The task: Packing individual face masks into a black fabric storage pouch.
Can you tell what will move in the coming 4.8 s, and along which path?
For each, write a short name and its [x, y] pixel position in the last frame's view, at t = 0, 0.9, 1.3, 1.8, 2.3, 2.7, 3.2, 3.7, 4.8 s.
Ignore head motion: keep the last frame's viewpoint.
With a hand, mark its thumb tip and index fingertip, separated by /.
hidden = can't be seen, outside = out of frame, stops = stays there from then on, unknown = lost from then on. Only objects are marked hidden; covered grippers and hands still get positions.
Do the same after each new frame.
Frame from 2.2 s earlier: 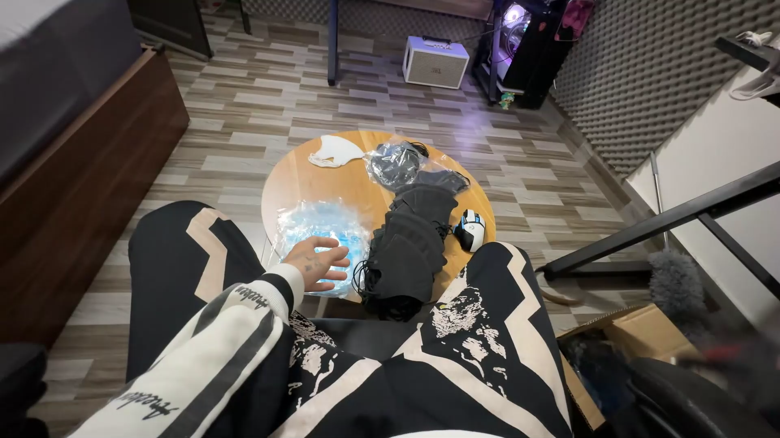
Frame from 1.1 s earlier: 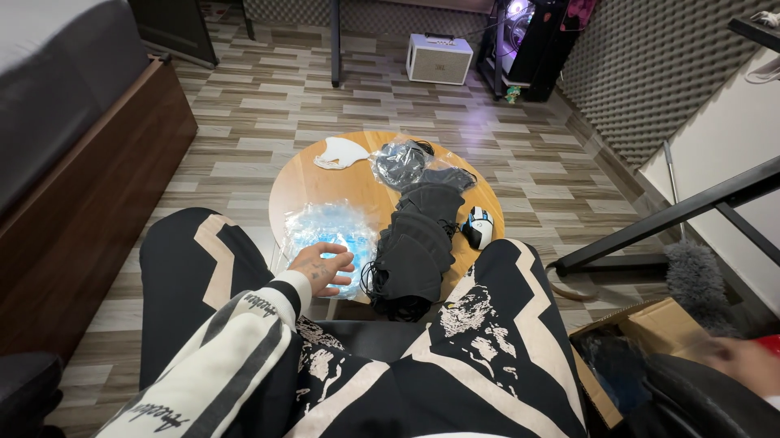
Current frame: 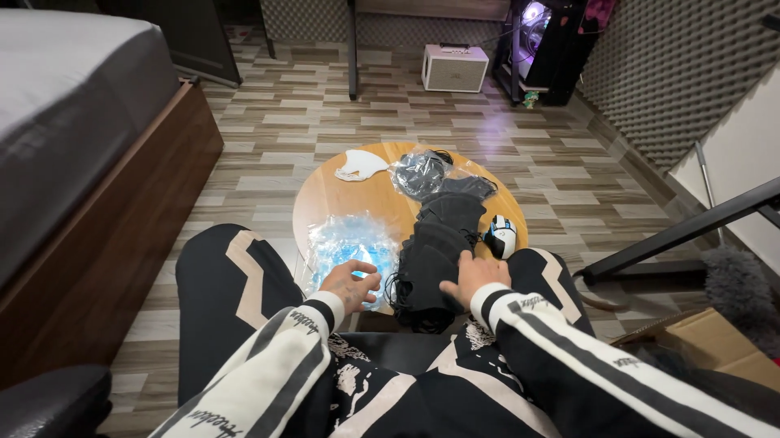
black face mask stack: [429, 275] [433, 258] [404, 278] [381, 275] [382, 276] [383, 275] [374, 272] [384, 274] [400, 271]
black face mask: hidden hidden hidden [438, 260] [438, 260] [439, 260] [443, 260] [406, 271] hidden
left hand: [379, 276]/[373, 273] [399, 261]/[382, 259] [401, 263]/[398, 266] [375, 262]/[367, 265] [375, 263]/[369, 267] [374, 262]/[368, 266] [370, 256]/[365, 264] [395, 250]/[397, 265] [369, 230]/[389, 231]
right hand: [443, 283]/[464, 267] [463, 252]/[463, 248] [428, 267]/[425, 266] [450, 282]/[459, 277] [456, 284]/[471, 273] [465, 270]/[470, 267] [473, 256]/[470, 252] [432, 269]/[433, 259] [427, 260]/[420, 264]

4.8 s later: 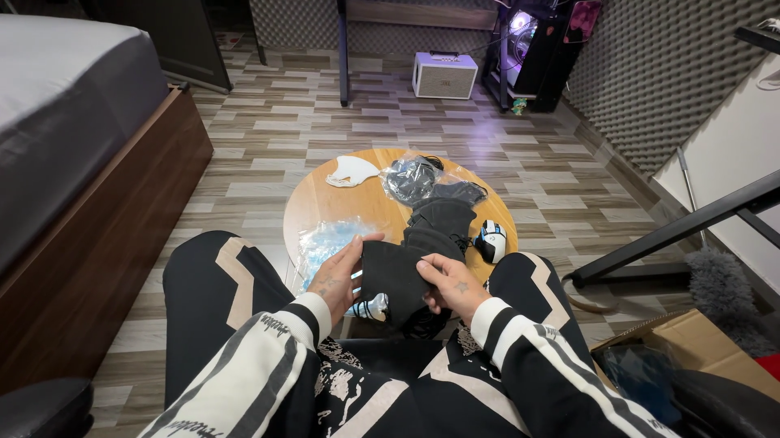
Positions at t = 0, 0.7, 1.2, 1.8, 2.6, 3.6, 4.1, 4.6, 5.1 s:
black face mask stack: [392, 275] [367, 274] [368, 275] [367, 275] [362, 270] [386, 281] [397, 280] [392, 279] [367, 270]
black face mask: hidden [428, 267] [428, 267] [428, 267] [428, 264] [395, 281] hidden hidden hidden
left hand: [360, 234]/[381, 235] [363, 264]/[354, 273] [362, 265]/[352, 273] [363, 266]/[354, 275] [358, 257]/[349, 267] [381, 255]/[383, 274] [363, 242]/[373, 240] [396, 265]/[393, 277] [366, 260]/[360, 267]
right hand: [419, 264]/[412, 268] [440, 284]/[442, 278] [442, 288]/[445, 282] [437, 290]/[438, 287] [451, 267]/[448, 261] [409, 266]/[414, 259] [420, 261]/[409, 268] [410, 254]/[405, 264] [439, 277]/[438, 275]

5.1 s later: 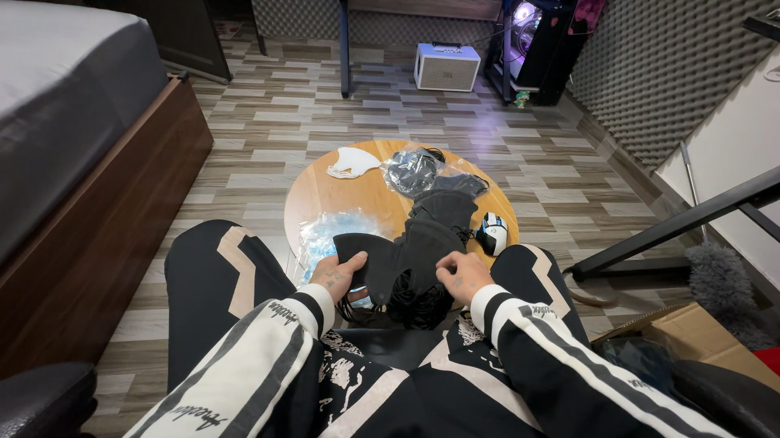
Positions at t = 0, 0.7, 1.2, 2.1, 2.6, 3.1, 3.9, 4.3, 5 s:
black face mask stack: [369, 262] [371, 265] [371, 267] [362, 253] [377, 268] [388, 271] [394, 264] [369, 261] [372, 265]
black face mask: [428, 255] [428, 255] [432, 256] [410, 262] [389, 264] hidden hidden hidden hidden
left hand: [368, 251]/[362, 258] [370, 254]/[362, 261] [370, 255]/[362, 261] [371, 246]/[365, 255] [385, 237]/[382, 252] [386, 242]/[383, 256] [394, 244]/[394, 251] [367, 250]/[360, 259] [369, 254]/[361, 263]
right hand: [441, 270]/[440, 268] [447, 277]/[451, 273] [464, 269]/[468, 263] [450, 252]/[446, 250] [422, 255]/[421, 255] [411, 249]/[411, 253] [419, 244]/[411, 253] [434, 256]/[437, 258] [443, 277]/[450, 271]

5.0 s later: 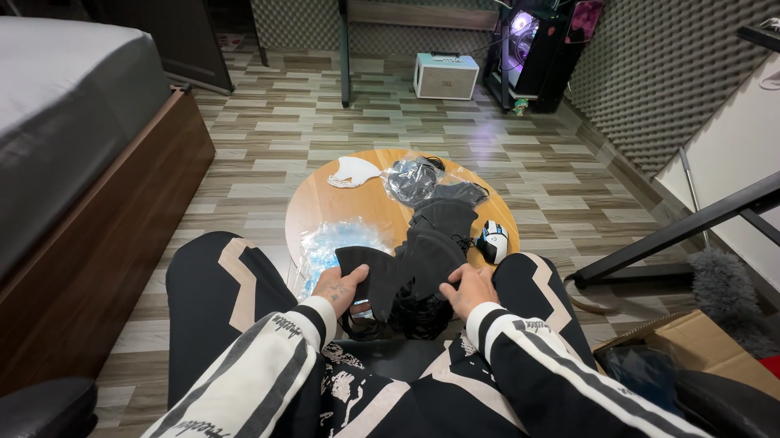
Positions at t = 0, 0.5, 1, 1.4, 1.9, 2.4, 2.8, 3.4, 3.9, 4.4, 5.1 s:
black face mask stack: [372, 275] [371, 277] [371, 275] [370, 272] [374, 276] [387, 278] [394, 280] [397, 276] [375, 272] stops
black face mask: [430, 263] [435, 267] [435, 263] [436, 256] [392, 273] [392, 277] hidden hidden hidden hidden hidden
left hand: [369, 264]/[361, 273] [368, 265]/[360, 274] [369, 264]/[362, 273] [366, 260]/[360, 270] [387, 256]/[386, 273] [387, 246]/[382, 265] [376, 244]/[376, 253] [378, 239]/[384, 248] [371, 264]/[364, 271] [379, 262]/[370, 269] [371, 260]/[367, 267]
right hand: [444, 286]/[450, 280] [464, 276]/[473, 259] [473, 262]/[473, 259] [469, 258]/[469, 252] [422, 269]/[426, 260] [421, 267]/[419, 271] [418, 262]/[412, 269] [420, 262]/[415, 269] [434, 269]/[433, 267] [441, 289]/[444, 277] [473, 260]/[470, 251]

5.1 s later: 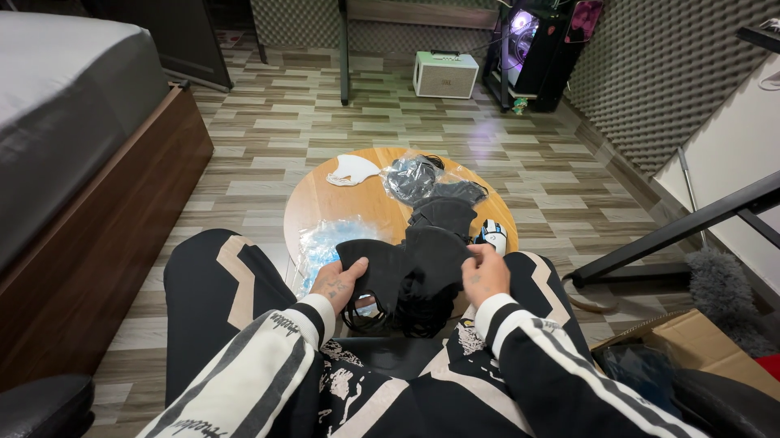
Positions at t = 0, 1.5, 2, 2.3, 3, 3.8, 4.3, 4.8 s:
black face mask stack: [372, 268] [386, 272] [394, 272] [394, 270] [374, 267] [371, 267] [374, 274] [390, 272]
black face mask: [434, 258] [390, 270] hidden hidden hidden hidden hidden hidden
black face mask: hidden hidden hidden hidden [430, 260] [434, 253] [389, 274] [393, 271]
left hand: [370, 258]/[366, 266] [379, 245]/[379, 258] [354, 228]/[376, 232] [393, 255]/[393, 267] [375, 259]/[368, 267] [365, 258]/[358, 265] [377, 257]/[372, 265] [386, 232]/[387, 259]
right hand: [472, 259]/[469, 249] [413, 244]/[410, 248] [418, 249]/[407, 251] [418, 245]/[409, 249] [437, 281]/[440, 277] [464, 263]/[461, 256] [418, 270]/[417, 265] [420, 255]/[427, 257]

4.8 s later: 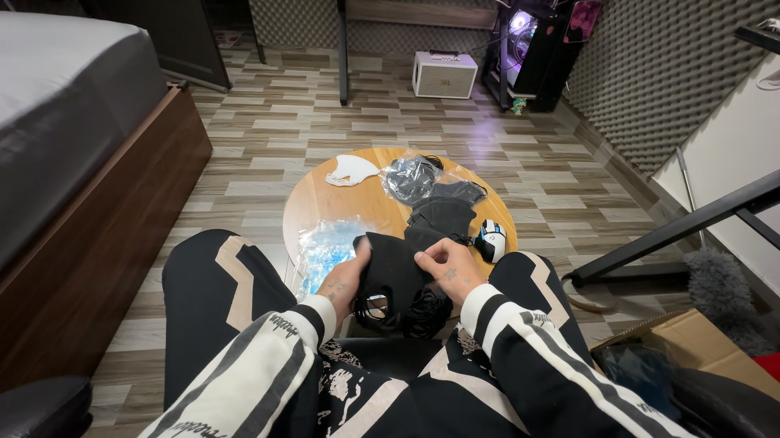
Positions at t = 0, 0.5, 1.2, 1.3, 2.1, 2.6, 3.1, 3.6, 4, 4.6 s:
black face mask stack: [390, 271] [393, 275] [396, 274] [394, 276] [373, 270] [373, 271] [374, 272] [374, 273] [374, 272] [359, 257]
black face mask: hidden hidden hidden hidden [427, 260] [427, 260] [427, 260] [427, 260] [428, 262] [404, 280]
left hand: [385, 232]/[387, 259] [387, 249]/[383, 263] [392, 254]/[390, 268] [393, 264]/[391, 275] [367, 261]/[360, 269] [368, 262]/[361, 269] [368, 264]/[363, 270] [370, 264]/[364, 271] [367, 264]/[360, 271] [374, 261]/[370, 270]
right hand: [420, 255]/[426, 257] [413, 253]/[409, 260] [413, 249]/[405, 255] [412, 247]/[405, 255] [438, 275]/[442, 270] [445, 269]/[461, 252] [429, 285]/[432, 269] [445, 283]/[459, 263] [453, 267]/[457, 263] [435, 262]/[427, 256]

